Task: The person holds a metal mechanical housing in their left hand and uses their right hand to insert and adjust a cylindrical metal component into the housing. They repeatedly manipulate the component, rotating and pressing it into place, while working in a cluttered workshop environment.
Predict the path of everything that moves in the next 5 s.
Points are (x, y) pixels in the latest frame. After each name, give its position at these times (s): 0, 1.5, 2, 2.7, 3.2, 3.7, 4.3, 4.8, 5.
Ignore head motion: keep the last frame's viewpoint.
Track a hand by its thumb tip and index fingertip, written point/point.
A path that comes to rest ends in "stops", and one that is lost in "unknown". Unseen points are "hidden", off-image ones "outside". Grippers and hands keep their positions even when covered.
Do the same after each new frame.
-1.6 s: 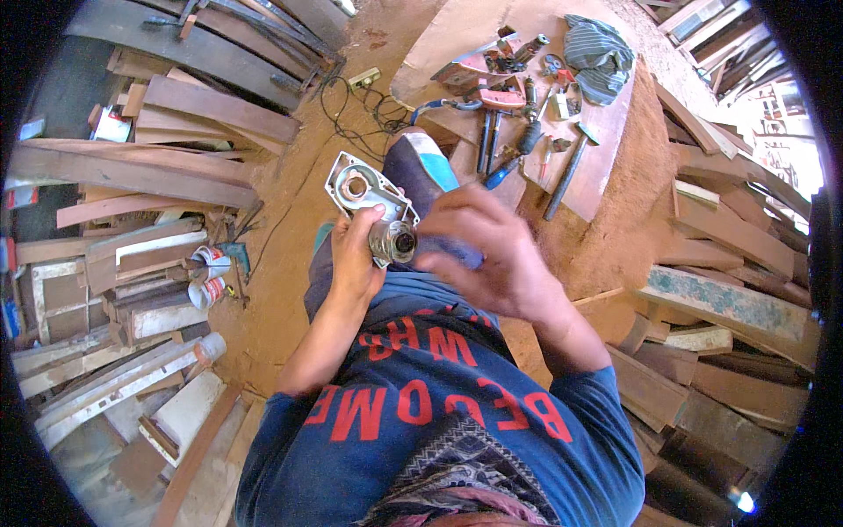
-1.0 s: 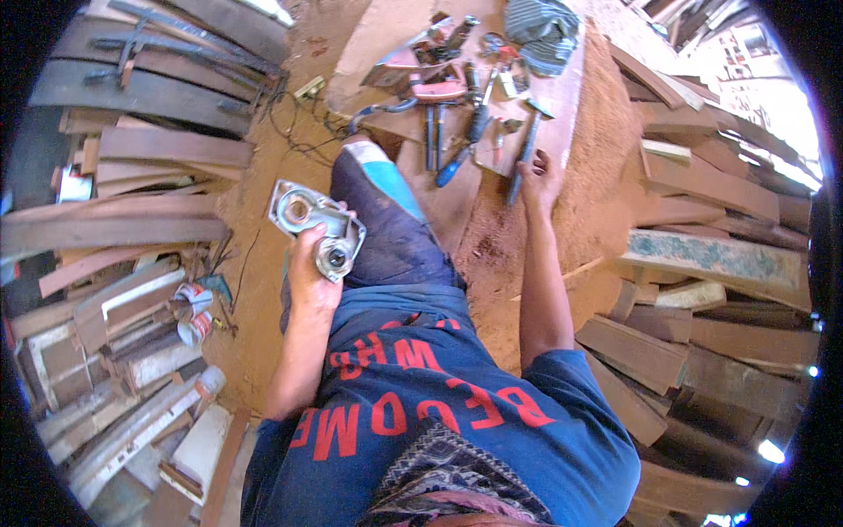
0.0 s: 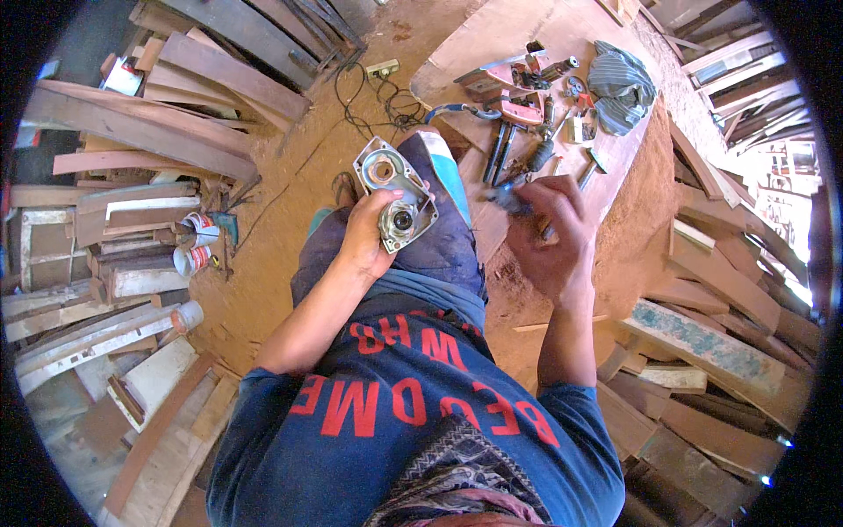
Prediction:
silver metal gear housing: (395, 194) (393, 194) (387, 200) (384, 201) (398, 198) (392, 201) (382, 200) stops
small dark metal cylinder: (511, 200) (419, 238) (541, 181) (564, 171) stops
left hand: (397, 194)/(411, 177) (394, 198)/(408, 175) (387, 198)/(406, 182) (383, 198)/(396, 180) (399, 198)/(414, 181) (395, 203)/(405, 192) stops
right hand: (518, 218)/(522, 189) (470, 257)/(455, 224) (534, 196)/(547, 174) (557, 172)/(566, 170) (559, 173)/(563, 165) (420, 258)/(410, 231) (392, 274)/(389, 246) (396, 270)/(396, 247) (393, 272)/(400, 251)

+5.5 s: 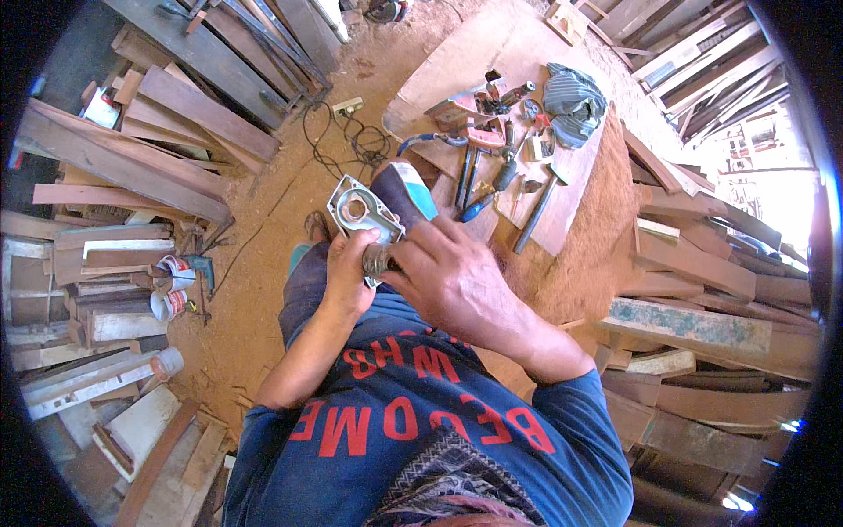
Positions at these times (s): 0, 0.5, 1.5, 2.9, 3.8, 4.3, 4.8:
right hand: (397, 282)/(400, 258) (396, 284)/(398, 260) (394, 279)/(390, 254) (399, 297)/(393, 270) (410, 300)/(392, 265) (395, 293)/(401, 277) (403, 290)/(401, 268)

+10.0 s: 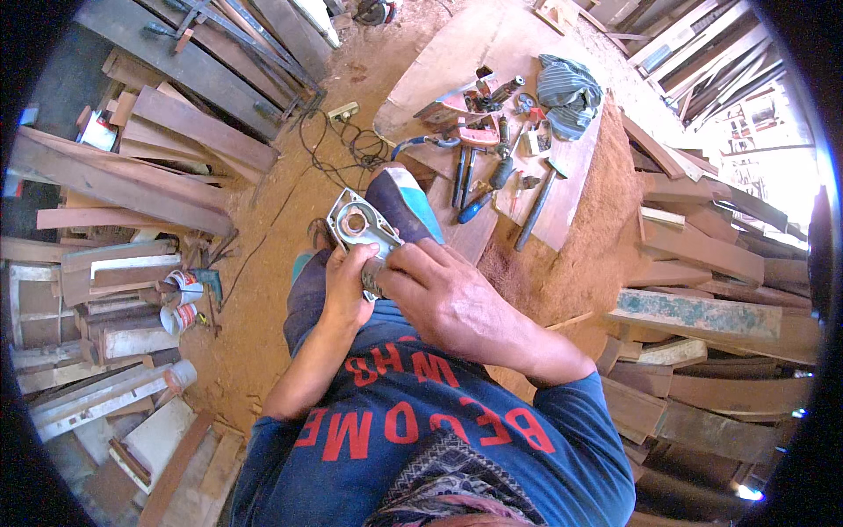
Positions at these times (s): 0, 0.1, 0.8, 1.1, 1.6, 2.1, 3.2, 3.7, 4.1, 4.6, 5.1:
silver metal gear housing: (365, 238) (364, 239) (367, 237) (366, 236) (367, 239) (364, 239) (390, 243) (400, 235) (405, 232) (405, 239) (405, 259)
motor armature with fan: (504, 91) (504, 91) (504, 91) (504, 91) (504, 91) (504, 91) (504, 91) (502, 92) (518, 78) (521, 157) (469, 219)
left hand: (371, 246)/(382, 229) (371, 246)/(383, 229) (372, 240)/(381, 227) (372, 240)/(380, 229) (374, 246)/(382, 229) (372, 248)/(384, 233) (391, 245)/(400, 233) (399, 233)/(412, 224) (404, 236)/(415, 217) (404, 243)/(412, 219) (403, 266)/(412, 237)
right hand: (394, 300)/(391, 275) (395, 298)/(391, 275) (402, 293)/(399, 270) (401, 291)/(399, 269) (395, 295)/(398, 276) (413, 298)/(394, 270) (498, 181)/(509, 158) (486, 105)/(502, 98) (508, 85)/(516, 86) (498, 187)/(505, 173) (456, 255)/(464, 218)

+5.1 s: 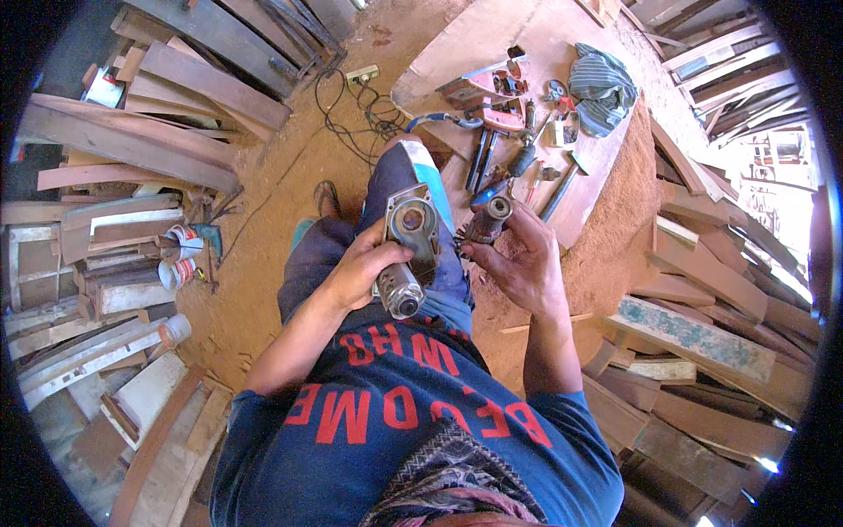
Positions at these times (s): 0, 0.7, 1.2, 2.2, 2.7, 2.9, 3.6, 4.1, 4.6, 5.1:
silver metal gear housing: (411, 245) (422, 256) (426, 254) (431, 262) (424, 270) (405, 262) (345, 235) (348, 237) (369, 257) (394, 247)
motor armature with fan: (487, 223) (463, 223) (469, 222) (436, 249) (428, 255) (414, 219) (381, 172) (387, 193) (413, 210) (404, 225)
left hand: (408, 253)/(421, 221) (419, 262)/(432, 219) (428, 261)/(438, 223) (433, 264)/(445, 264) (426, 270)/(440, 263) (394, 244)/(414, 242) (300, 181)/(388, 176) (293, 188)/(369, 174) (341, 219)/(383, 211) (388, 248)/(394, 216)
right hand: (466, 251)/(480, 212) (459, 236)/(473, 194) (475, 235)/(489, 194) (443, 260)/(465, 210) (431, 262)/(449, 222) (413, 233)/(431, 198) (368, 161)/(364, 120) (378, 180)/(383, 145) (391, 222)/(397, 171) (518, 179)/(521, 167)

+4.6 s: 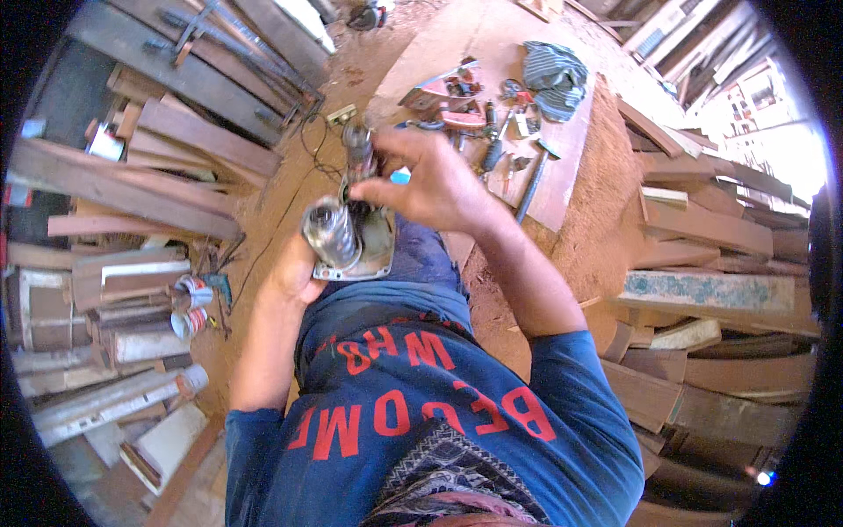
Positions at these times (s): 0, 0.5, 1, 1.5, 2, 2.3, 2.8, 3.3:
silver metal gear housing: (350, 240) (382, 250) (384, 259) (385, 260) (389, 249) (384, 259) (383, 263) (390, 270)
motor armature with fan: (361, 161) (381, 228) (379, 255) (386, 256) (389, 248) (374, 254) (375, 255) (388, 266)
small round ball bearing: (511, 88) (511, 88) (511, 88) (512, 83) (489, 154) (459, 192) (452, 203) (467, 214)
left hand: (322, 207)/(358, 200) (376, 249)/(380, 223) (383, 253)/(384, 232) (382, 253)/(386, 232) (386, 244)/(395, 225) (365, 241)/(385, 229) (370, 242)/(390, 235) (380, 247)/(395, 242)
right hand: (357, 194)/(358, 154) (486, 168)/(488, 158) (523, 92)/(522, 89) (516, 85)/(522, 86) (495, 165)/(490, 155) (460, 203)/(454, 192) (460, 212)/(451, 194) (457, 223)/(460, 212)

